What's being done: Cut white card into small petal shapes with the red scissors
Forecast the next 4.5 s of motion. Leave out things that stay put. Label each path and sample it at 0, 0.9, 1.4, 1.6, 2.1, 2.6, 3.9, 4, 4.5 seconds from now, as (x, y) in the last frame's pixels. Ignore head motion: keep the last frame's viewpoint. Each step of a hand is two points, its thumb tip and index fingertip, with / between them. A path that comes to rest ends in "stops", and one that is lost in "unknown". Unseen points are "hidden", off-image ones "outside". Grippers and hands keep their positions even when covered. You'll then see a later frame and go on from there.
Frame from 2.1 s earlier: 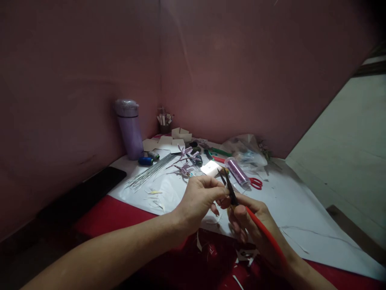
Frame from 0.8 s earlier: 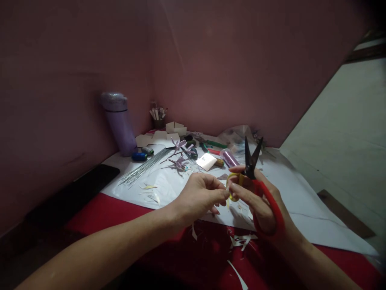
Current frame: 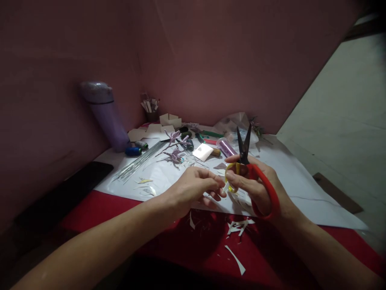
large scissors with red and yellow handles: (245, 165) (244, 167) (248, 165) (247, 163) (242, 166) (254, 166) (257, 168) stops
left hand: (225, 187)/(226, 189) (228, 190)/(227, 190) (229, 183)/(226, 192) (227, 184)/(223, 191) (228, 186)/(223, 187) (232, 178)/(229, 184) (235, 179)/(227, 177) (235, 177)/(228, 177) (235, 176)/(229, 180)
right hand: (226, 171)/(228, 163) (225, 174)/(227, 164) (229, 166)/(230, 159) (230, 167)/(226, 159) (224, 174)/(226, 164) (229, 169)/(236, 160) (231, 170)/(239, 161) (232, 170)/(239, 161) (233, 169)/(242, 162)

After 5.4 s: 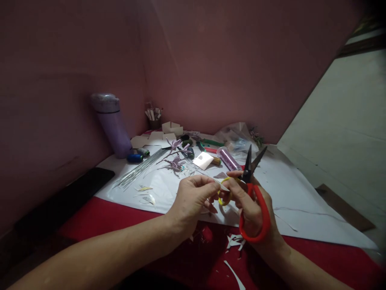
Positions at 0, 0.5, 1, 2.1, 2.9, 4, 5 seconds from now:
large scissors with red and yellow handles: (247, 183) (245, 179) (251, 178) (240, 176) (249, 175) (243, 176) (257, 183)
small petal-shaped piece of white card: (223, 187) (220, 186) (223, 186) (225, 196) (226, 193) (223, 191) (221, 187)
left hand: (225, 184)/(220, 191) (221, 186)/(217, 190) (225, 188)/(221, 187) (230, 201)/(230, 206) (237, 213)/(234, 201) (228, 193)/(225, 200) (229, 186)/(227, 191)
right hand: (230, 178)/(233, 175) (223, 185)/(229, 175) (227, 182)/(234, 173) (224, 184)/(224, 174) (227, 179)/(233, 171) (225, 186)/(228, 175) (230, 184)/(239, 176)

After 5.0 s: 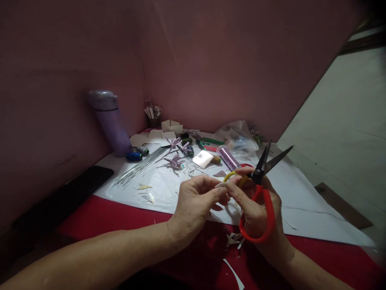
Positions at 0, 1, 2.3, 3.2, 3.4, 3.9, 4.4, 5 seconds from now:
large scissors with red and yellow handles: (257, 182) (251, 179) (254, 181) (257, 187) (255, 187) (231, 190) (224, 192) (222, 191)
small petal-shaped piece of white card: (221, 185) (221, 185) (224, 185) (224, 185) (223, 184) (213, 170) (210, 168) (208, 168)
left hand: (229, 185)/(227, 190) (230, 187)/(224, 189) (228, 182)/(228, 190) (227, 183)/(223, 187) (225, 181)/(222, 187) (212, 165)/(211, 169) (207, 162)/(206, 168) (207, 162)/(206, 169)
right hand: (230, 182)/(239, 174) (228, 184)/(234, 173) (228, 184)/(236, 173) (228, 184)/(237, 177) (228, 183)/(236, 176) (224, 188)/(214, 189) (215, 189)/(208, 194) (213, 187)/(207, 193)

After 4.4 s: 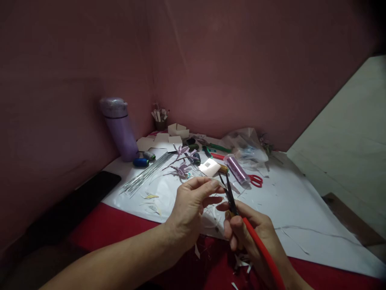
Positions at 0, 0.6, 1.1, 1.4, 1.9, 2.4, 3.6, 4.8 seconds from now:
large scissors with red and yellow handles: (236, 214) (234, 213) (256, 201) (261, 199) (260, 199) (234, 213) stops
small petal-shaped piece of white card: (221, 186) (221, 187) (222, 191) (228, 198) (228, 200) (219, 189) stops
left hand: (219, 181)/(217, 185) (219, 180)/(218, 187) (221, 185)/(218, 189) (229, 192)/(224, 198) (230, 199)/(229, 202) (218, 183)/(216, 188) stops
right hand: (228, 213)/(218, 212) (226, 210)/(216, 210) (231, 201)/(235, 192) (233, 201)/(240, 189) (233, 200)/(238, 189) (226, 210)/(220, 213) (225, 216)/(217, 213) (225, 212)/(219, 214)

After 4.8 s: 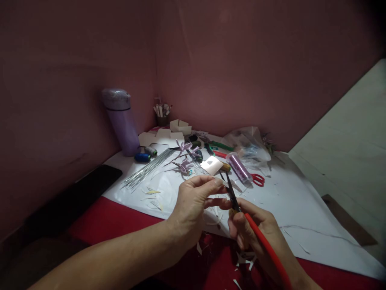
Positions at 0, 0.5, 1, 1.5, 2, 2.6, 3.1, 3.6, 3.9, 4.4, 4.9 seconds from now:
right hand: (231, 210)/(222, 211) (230, 208)/(223, 212) (230, 210)/(225, 213) (231, 213)/(225, 213) (231, 212)/(225, 214) (250, 217)/(224, 212) (242, 219)/(222, 214) (238, 217)/(226, 217) (237, 217)/(227, 218) (237, 219)/(227, 221) (253, 223)/(225, 215)

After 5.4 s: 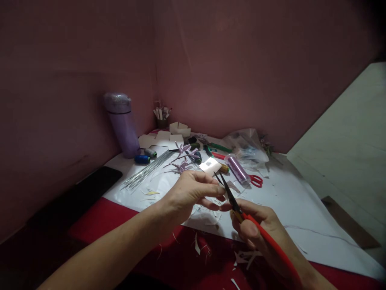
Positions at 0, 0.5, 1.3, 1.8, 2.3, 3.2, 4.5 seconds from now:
large scissors with red and yellow handles: (239, 212) (240, 214) (239, 213) (239, 213) (240, 213) (240, 212) (270, 199)
small petal-shaped piece of white card: (224, 188) (225, 191) (224, 191) (224, 190) (223, 190) (222, 191) (237, 202)
left hand: (229, 190)/(225, 192) (229, 193)/(224, 197) (229, 190)/(223, 194) (228, 191)/(224, 195) (228, 192)/(222, 196) (226, 194)/(219, 196) (239, 199)/(232, 201)
right hand: (243, 223)/(225, 219) (240, 224)/(228, 223) (252, 225)/(222, 214) (242, 222)/(225, 217) (241, 222)/(225, 217) (232, 227)/(221, 214) (243, 200)/(248, 189)

